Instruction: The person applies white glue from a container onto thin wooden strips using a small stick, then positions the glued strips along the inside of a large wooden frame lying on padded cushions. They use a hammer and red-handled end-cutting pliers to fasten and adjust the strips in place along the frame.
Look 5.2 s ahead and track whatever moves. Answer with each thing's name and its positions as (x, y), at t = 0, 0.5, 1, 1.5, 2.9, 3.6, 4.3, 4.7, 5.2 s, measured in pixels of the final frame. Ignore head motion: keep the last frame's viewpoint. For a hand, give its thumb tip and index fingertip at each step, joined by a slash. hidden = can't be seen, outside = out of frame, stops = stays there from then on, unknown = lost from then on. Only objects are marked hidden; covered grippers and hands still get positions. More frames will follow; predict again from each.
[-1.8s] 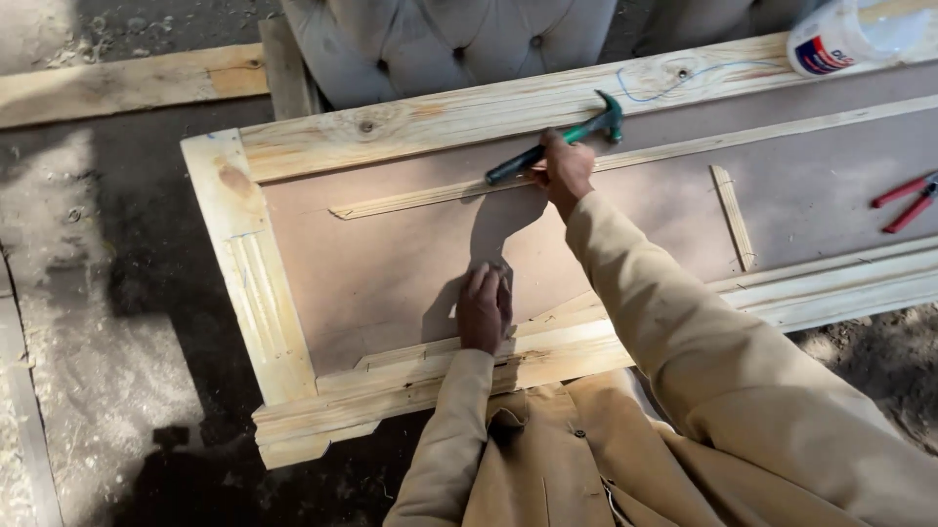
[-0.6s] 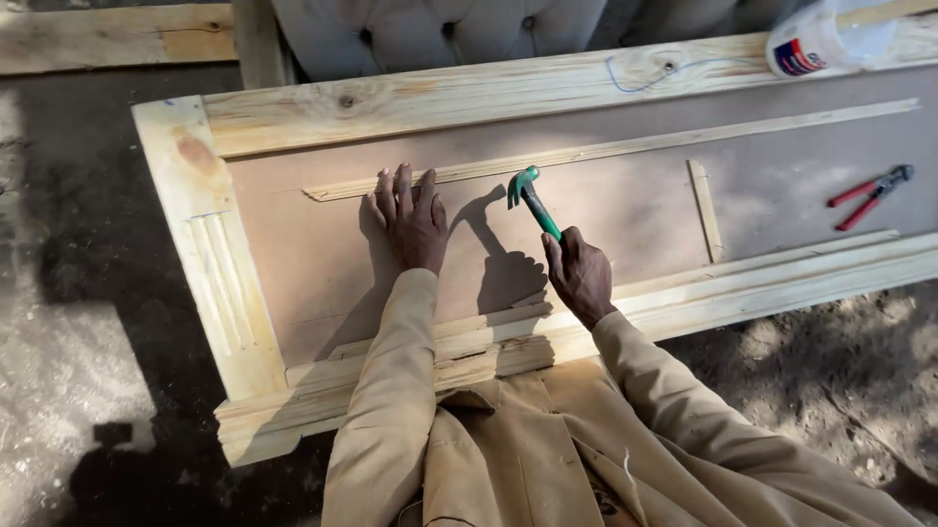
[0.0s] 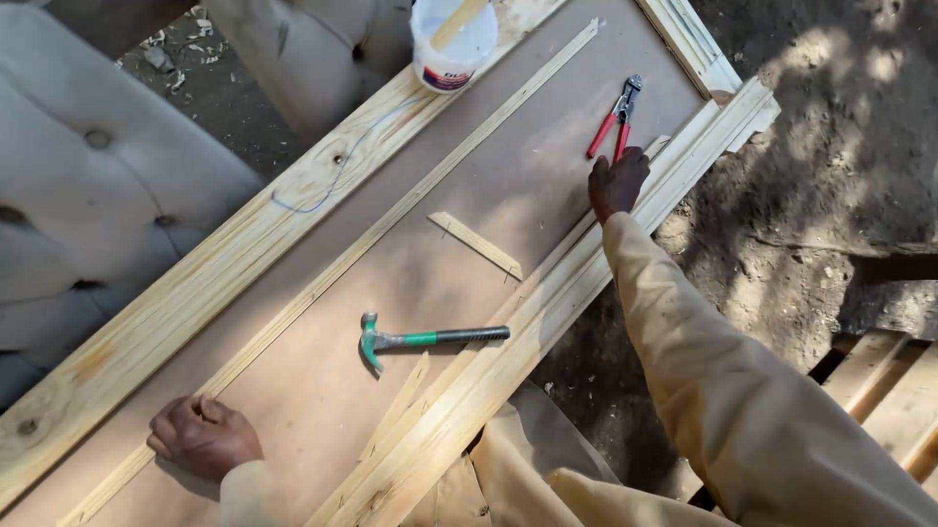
red-handled cutting pliers: (617, 117) (605, 87) (587, 73) (603, 71) (552, 139) (528, 135) (492, 227) (448, 236) (439, 247)
left hand: (206, 401)/(199, 401) (352, 324)/(289, 348) (352, 322)/(290, 343) (355, 318)/(290, 344) (357, 320)/(300, 338) (352, 328)/(294, 344) (358, 327)/(300, 342) (354, 329)/(294, 346) (352, 333)/(294, 349)
right hand: (603, 159)/(620, 159) (612, 92)/(621, 92) (595, 71)/(601, 80) (615, 63)/(624, 74) (550, 125)/(556, 149) (533, 111)/(523, 132) (482, 231)/(494, 247) (442, 240)/(453, 257) (435, 247)/(441, 270)

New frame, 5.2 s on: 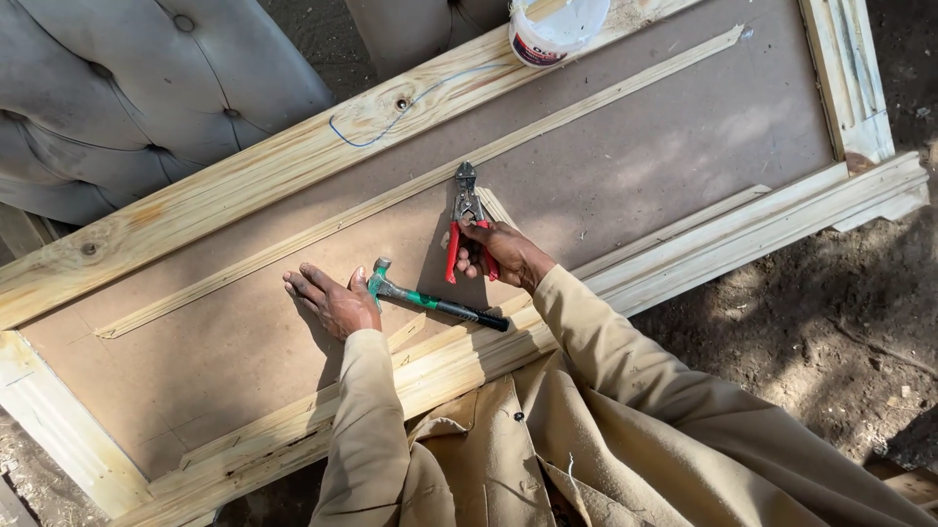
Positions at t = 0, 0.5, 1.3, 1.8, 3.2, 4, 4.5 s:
red-handled cutting pliers: (467, 221) (466, 222) (448, 232) (441, 222) (392, 300) (328, 296) (309, 290)
left hand: (361, 270)/(305, 266) (378, 295)/(311, 267) (290, 384)/(259, 362) (295, 381)/(259, 361) (292, 384)/(257, 360) (284, 390)/(255, 365) (217, 405)/(137, 397)
right hand: (460, 221)/(458, 245) (464, 213)/(437, 233) (447, 218)/(423, 240) (441, 209)/(417, 226) (404, 322)/(424, 329) (322, 292)/(311, 308) (316, 269)/(291, 286)

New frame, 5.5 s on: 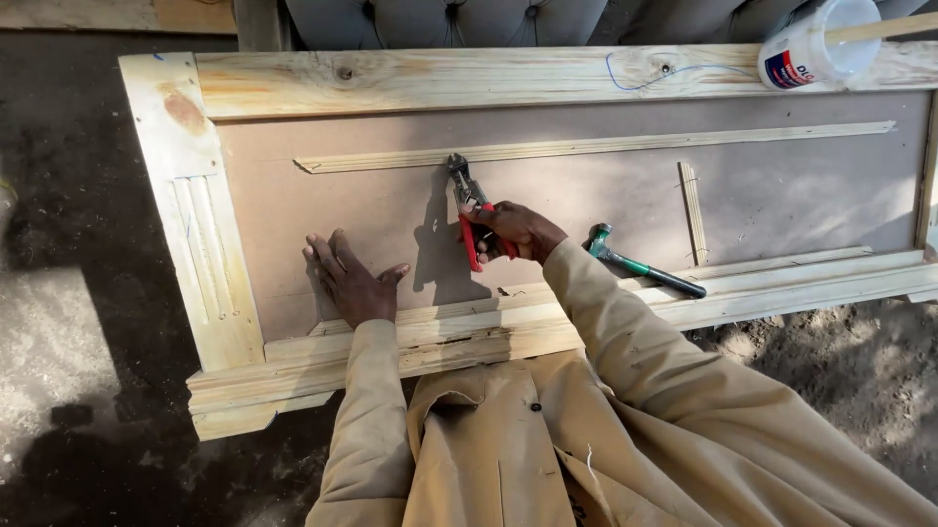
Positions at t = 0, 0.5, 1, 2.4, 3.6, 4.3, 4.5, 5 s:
green claw hammer: (638, 268) (638, 268) (638, 268) (638, 268) (638, 268) (591, 231) (517, 206) (486, 183)
red-handled cutting pliers: (473, 209) (369, 228) (467, 201) (346, 210) (365, 200) (440, 264) stops
left hand: (402, 264)/(334, 226) (436, 253)/(376, 218) (403, 262)/(321, 236) (394, 265)/(310, 226) (391, 259)/(312, 218) (399, 262)/(314, 224) stops
right hand: (456, 204)/(466, 231) (397, 204)/(393, 239) (471, 181)/(472, 216) (324, 217)/(341, 235) (338, 210)/(365, 238) (575, 235)/(583, 223) (519, 230)/(522, 186) (488, 204)/(476, 172)

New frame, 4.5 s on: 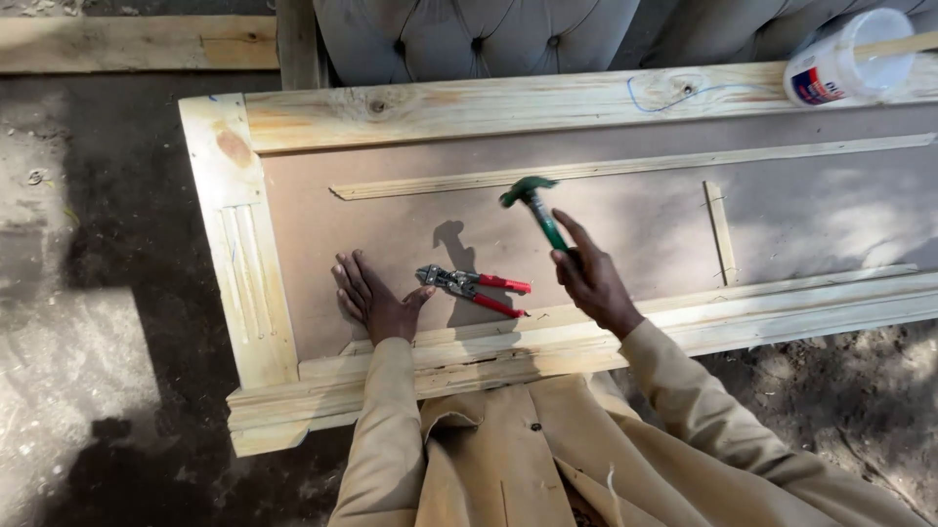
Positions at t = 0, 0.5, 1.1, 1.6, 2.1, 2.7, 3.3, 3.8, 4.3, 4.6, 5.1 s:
green claw hammer: (551, 231) (526, 207) (449, 201) (370, 197) (406, 189) (650, 204) (636, 208) (778, 175) (773, 184) (823, 180) (930, 166)
left hand: (433, 288)/(352, 250) (432, 287)/(353, 250) (431, 284)/(353, 248) (421, 282)/(349, 249) (428, 288)/(351, 250) (418, 200)/(373, 178) (523, 204)/(509, 167) (627, 192)/(619, 158) (627, 192)/(622, 156) (662, 193)/(667, 162) (735, 174)/(753, 147)
right hand: (552, 254)/(554, 211) (521, 228)/(510, 198) (458, 225)/(442, 188) (393, 224)/(362, 195) (422, 217)/(406, 179) (637, 247)/(651, 213) (641, 241)/(641, 208) (761, 205)/(764, 187) (763, 203)/(772, 178) (814, 210)/(840, 182) (906, 202)/outside

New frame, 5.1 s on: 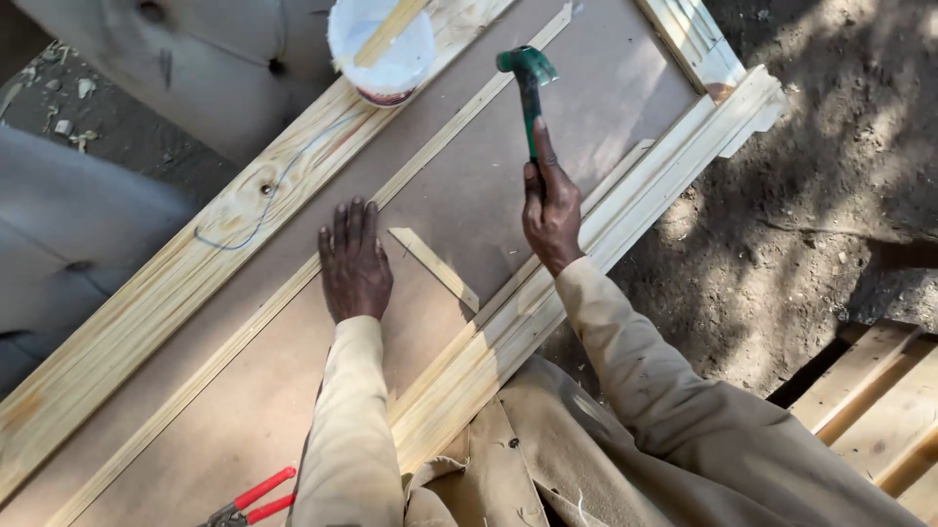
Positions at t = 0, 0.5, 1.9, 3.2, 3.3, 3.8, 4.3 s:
green claw hammer: (532, 114) (517, 105) (585, 13) (486, 132) stops
red-handled cutting pliers: (249, 505) (249, 505) hidden outside outside (221, 451) (235, 403)
short mitred wooden strip: (434, 268) (434, 268) (434, 268) (375, 192) stops
long thin wooden strip: (462, 340) (462, 340) (462, 340) (462, 340) (462, 340) (460, 347) (400, 325)
short mitred wooden strip: (377, 420) (377, 420) (377, 420) (377, 420) (377, 420) (377, 420) (296, 374)
left hand: (377, 244)/(372, 206) (383, 233)/(368, 195) (380, 238)/(358, 195) (322, 488)/(309, 481) (316, 495)/(302, 483) (293, 399)/(286, 400) (288, 455)/(256, 459)
right hand: (533, 172)/(538, 135) (528, 144)/(523, 104) (593, 65)/(602, 14) (399, 278)/(403, 258) (428, 316)/(422, 298) (470, 358)/(467, 348) (429, 332)/(431, 320)

